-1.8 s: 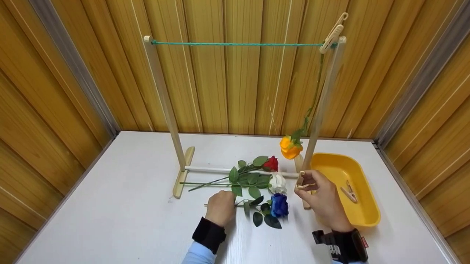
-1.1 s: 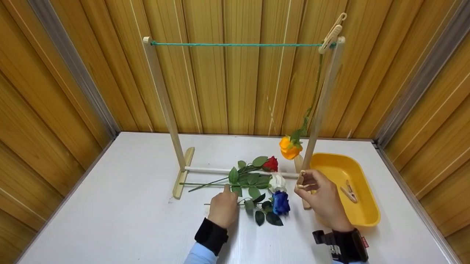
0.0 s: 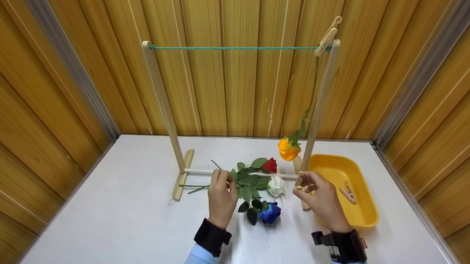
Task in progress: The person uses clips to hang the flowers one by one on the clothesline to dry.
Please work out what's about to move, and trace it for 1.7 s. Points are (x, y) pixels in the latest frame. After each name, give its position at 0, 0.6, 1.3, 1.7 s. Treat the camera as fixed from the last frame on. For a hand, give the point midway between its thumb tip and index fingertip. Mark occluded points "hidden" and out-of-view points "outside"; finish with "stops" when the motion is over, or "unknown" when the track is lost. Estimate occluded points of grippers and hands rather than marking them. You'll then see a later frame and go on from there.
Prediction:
blue rose: (256, 202) (249, 202) (256, 178) (260, 157)
beige clothes clip: (301, 182) (300, 179) (306, 140) (309, 106)
left hand: (236, 183) (237, 173) (263, 145) (274, 125)
right hand: (299, 186) (299, 182) (307, 145) (312, 112)

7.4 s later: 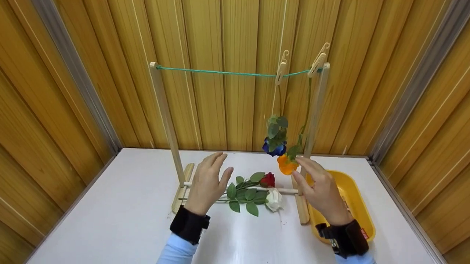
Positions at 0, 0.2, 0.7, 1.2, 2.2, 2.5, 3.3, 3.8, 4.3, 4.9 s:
beige clothes clip: hidden hidden hidden hidden (329, 230) (329, 230) (326, 229) (324, 223) (321, 217) (296, 198)
left hand: (234, 164) (233, 174) (233, 193) (238, 199) (273, 210) (287, 212) (310, 220) (307, 219) (295, 216) (288, 212)
right hand: (299, 169) (301, 178) (304, 194) (306, 199) (334, 198) (338, 198) (328, 229) (330, 233) (323, 220) (299, 202)

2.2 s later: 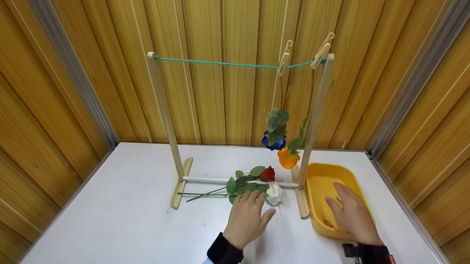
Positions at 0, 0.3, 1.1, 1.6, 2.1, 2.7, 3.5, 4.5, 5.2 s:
beige clothes clip: (329, 224) (329, 224) (327, 222) (324, 216) (322, 210) (298, 192) (278, 198) (287, 192) (290, 191)
left hand: (274, 204) (288, 206) (310, 213) (307, 213) (296, 210) (289, 206) (280, 208) (254, 201) (241, 203)
right hand: (334, 192) (339, 192) (329, 222) (330, 226) (324, 213) (300, 196) (282, 198) (288, 193) (290, 192)

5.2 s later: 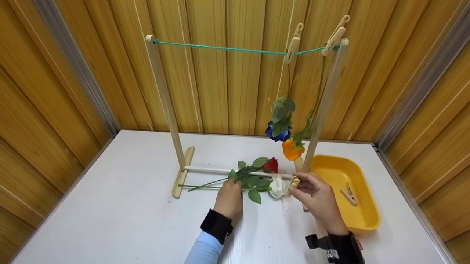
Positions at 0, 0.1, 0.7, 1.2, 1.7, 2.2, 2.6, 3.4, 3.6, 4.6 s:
white rose: (248, 188) (248, 189) (252, 196) (259, 208) (264, 214) (265, 216) (258, 215) (256, 216) (256, 217) (250, 201)
left hand: (242, 194) (242, 193) (246, 200) (251, 210) (256, 213) (258, 215) (246, 209) (227, 211) (230, 212) (229, 196)

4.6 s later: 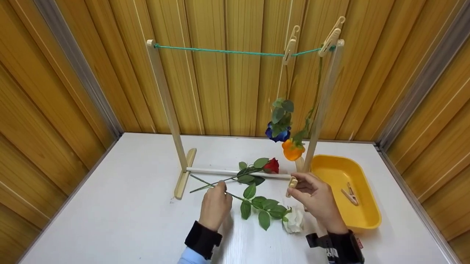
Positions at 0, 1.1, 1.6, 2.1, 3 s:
white rose: (250, 202) (236, 186) (232, 177) (229, 164) (231, 136)
beige clothes clip: (292, 185) (292, 185) (291, 181) (283, 151) (267, 86)
left hand: (230, 197) (219, 173) (225, 157) (231, 138) (236, 112)
right hand: (293, 185) (293, 185) (294, 181) (286, 154) (271, 85)

